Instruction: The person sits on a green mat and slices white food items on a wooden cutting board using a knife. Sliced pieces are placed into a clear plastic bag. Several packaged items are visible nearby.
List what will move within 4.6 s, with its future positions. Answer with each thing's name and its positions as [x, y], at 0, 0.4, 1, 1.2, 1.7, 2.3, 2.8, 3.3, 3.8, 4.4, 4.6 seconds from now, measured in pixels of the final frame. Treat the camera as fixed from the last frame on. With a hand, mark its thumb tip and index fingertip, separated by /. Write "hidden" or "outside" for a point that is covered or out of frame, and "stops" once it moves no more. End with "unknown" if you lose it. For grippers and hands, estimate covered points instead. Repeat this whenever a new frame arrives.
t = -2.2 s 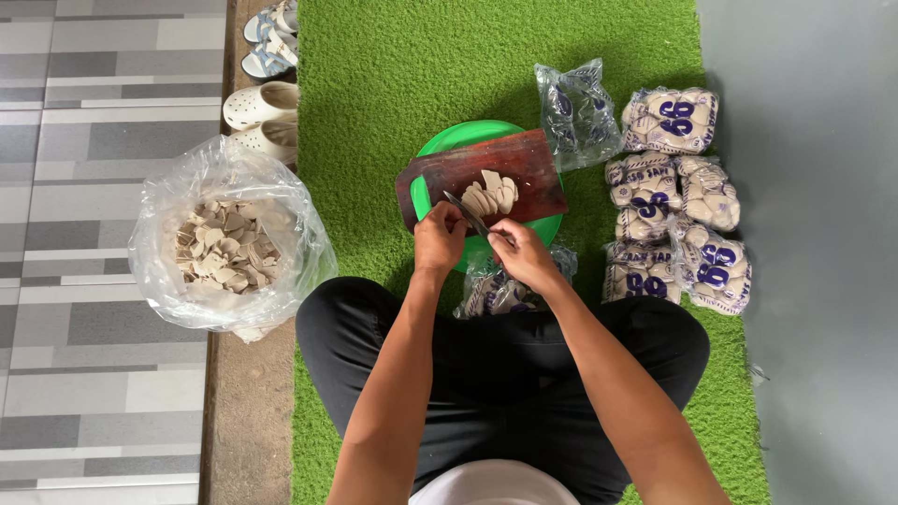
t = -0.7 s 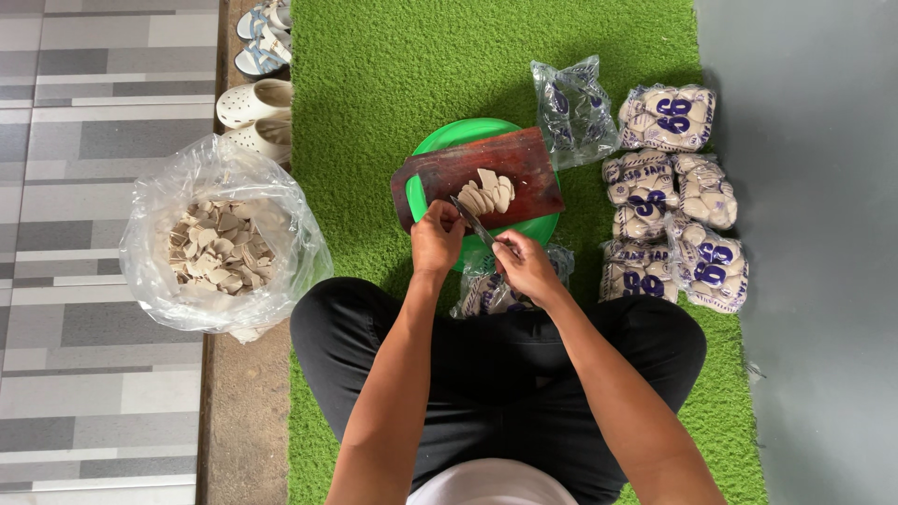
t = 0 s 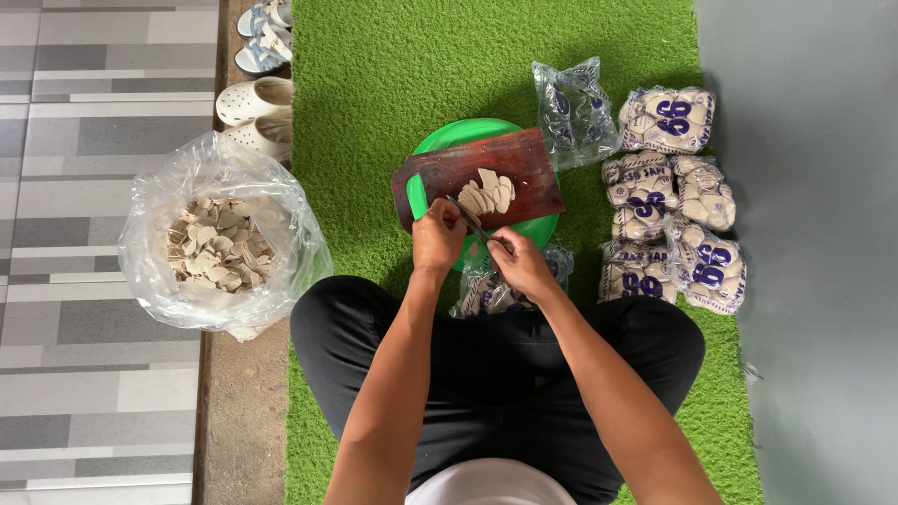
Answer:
small kitchen knife: [478, 230] [491, 193] [532, 188] [532, 186] [533, 188] [531, 188] [527, 192] [527, 190] [530, 193] stops
bunch of pale meatball slices: [487, 194] [487, 194] [487, 194] [487, 194] [487, 194] [487, 194] [487, 194] [487, 194] [487, 197] [440, 157] [288, 142]
left hand: [461, 221]/[453, 215] [461, 222]/[461, 209] [472, 244]/[487, 237] [475, 249]/[486, 243] [471, 245]/[483, 238] [473, 239]/[486, 230] [470, 244]/[486, 235] [482, 230]/[489, 221] [514, 210]/[527, 188] [461, 156]/[448, 153] [307, 132]/[304, 122]
right hand: [488, 244]/[486, 247] [508, 215]/[505, 218] [542, 210]/[536, 212] [542, 211]/[535, 212] [544, 213]/[537, 214] [541, 212]/[535, 213] [537, 214]/[531, 216] [538, 214]/[532, 215] [540, 215]/[535, 219] [544, 215]/[541, 218] [545, 212]/[540, 213]

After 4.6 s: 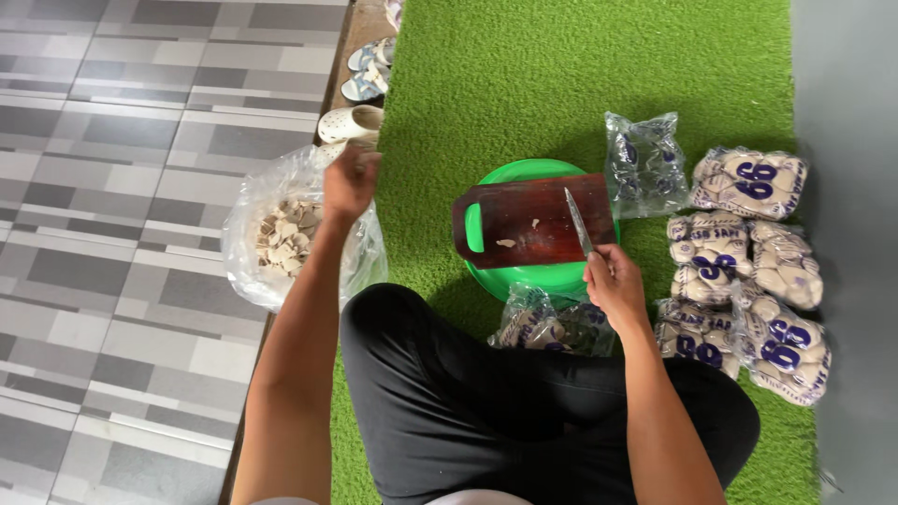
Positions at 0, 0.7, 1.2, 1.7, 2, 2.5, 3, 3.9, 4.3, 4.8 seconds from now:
small kitchen knife: [582, 231] [584, 239] [590, 236] [585, 236] [580, 237] [561, 252] [572, 248] [566, 252] [551, 265] [541, 272]
left hand: [375, 159]/[374, 150] [408, 208]/[409, 192] [507, 245]/[508, 243] [310, 219]/[308, 217] [536, 309]/[543, 300] [561, 338]/[566, 331] [557, 342]/[558, 337] [537, 265]/[541, 241] [531, 263]/[514, 227] [524, 249]/[516, 229]
right hand: [590, 256]/[585, 256] [593, 262]/[588, 262] [596, 259]/[591, 259] [593, 262]/[590, 262] [588, 263]/[585, 264] [576, 274]/[576, 263] [582, 270]/[583, 263] [574, 277]/[573, 266] [557, 293]/[558, 277] [548, 295]/[549, 281]

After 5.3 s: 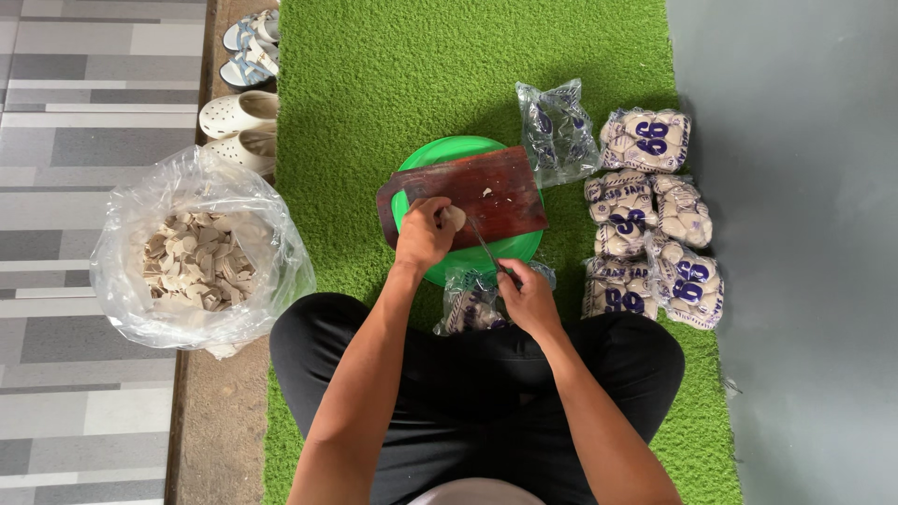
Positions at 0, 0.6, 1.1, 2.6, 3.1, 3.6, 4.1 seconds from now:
small kitchen knife: [487, 250] [489, 252] [491, 248] [489, 248] [484, 224] [481, 235] [490, 248]
left hand: [448, 216]/[447, 201] [466, 220]/[453, 206] stops
right hand: [498, 275]/[497, 263] [498, 275]/[496, 262] [501, 273]/[498, 260] [498, 272]/[497, 259] [491, 243]/[489, 233] [490, 254]/[486, 246] [500, 269]/[493, 261]

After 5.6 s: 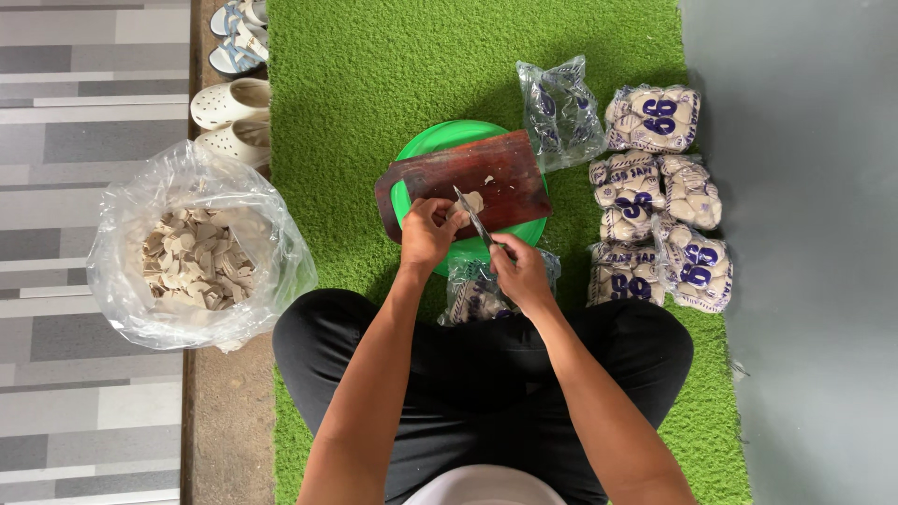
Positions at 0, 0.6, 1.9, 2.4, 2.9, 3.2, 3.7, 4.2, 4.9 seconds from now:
small kitchen knife: [480, 229] [467, 217] [486, 246] [485, 246] [480, 231] [486, 243] [473, 216] [478, 227] [486, 237]
right hand: [491, 249]/[485, 240] [479, 237]/[477, 230] [497, 272]/[495, 255] [496, 271]/[494, 254] [490, 252]/[486, 239] [496, 268]/[494, 253] [483, 232]/[483, 218] [486, 248]/[482, 236] [497, 259]/[494, 247]

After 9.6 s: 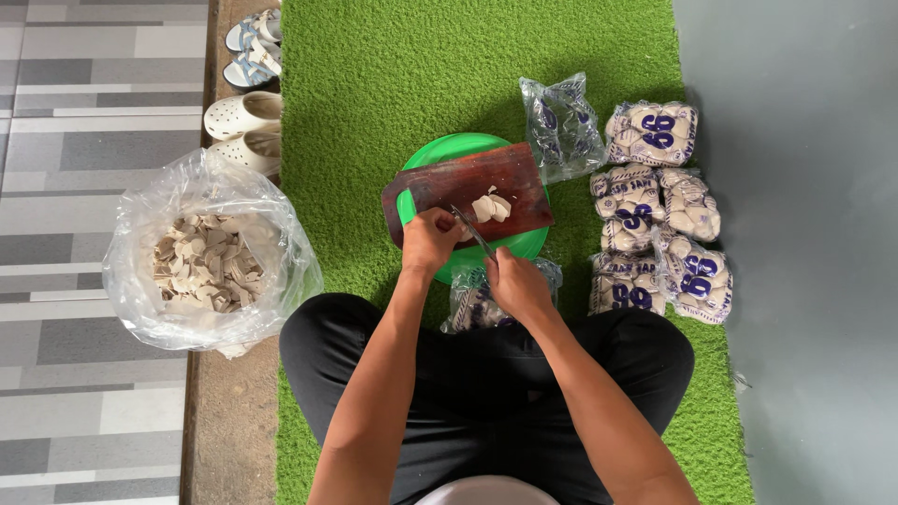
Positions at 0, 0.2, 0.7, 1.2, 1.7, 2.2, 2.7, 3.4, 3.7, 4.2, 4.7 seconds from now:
small kitchen knife: [480, 240] [471, 232] [489, 247] [481, 239] [488, 246] [484, 244] [476, 232] [484, 244] [466, 222] [484, 246] [479, 239]
right hand: [488, 261]/[499, 265] [479, 252]/[491, 255] [497, 271]/[510, 276] [489, 261]/[500, 265] [494, 267]/[506, 269] [492, 265]/[505, 269] [480, 257]/[491, 260] [492, 267]/[505, 272] [473, 246]/[486, 244] [491, 268]/[504, 271] [487, 263]/[501, 266]

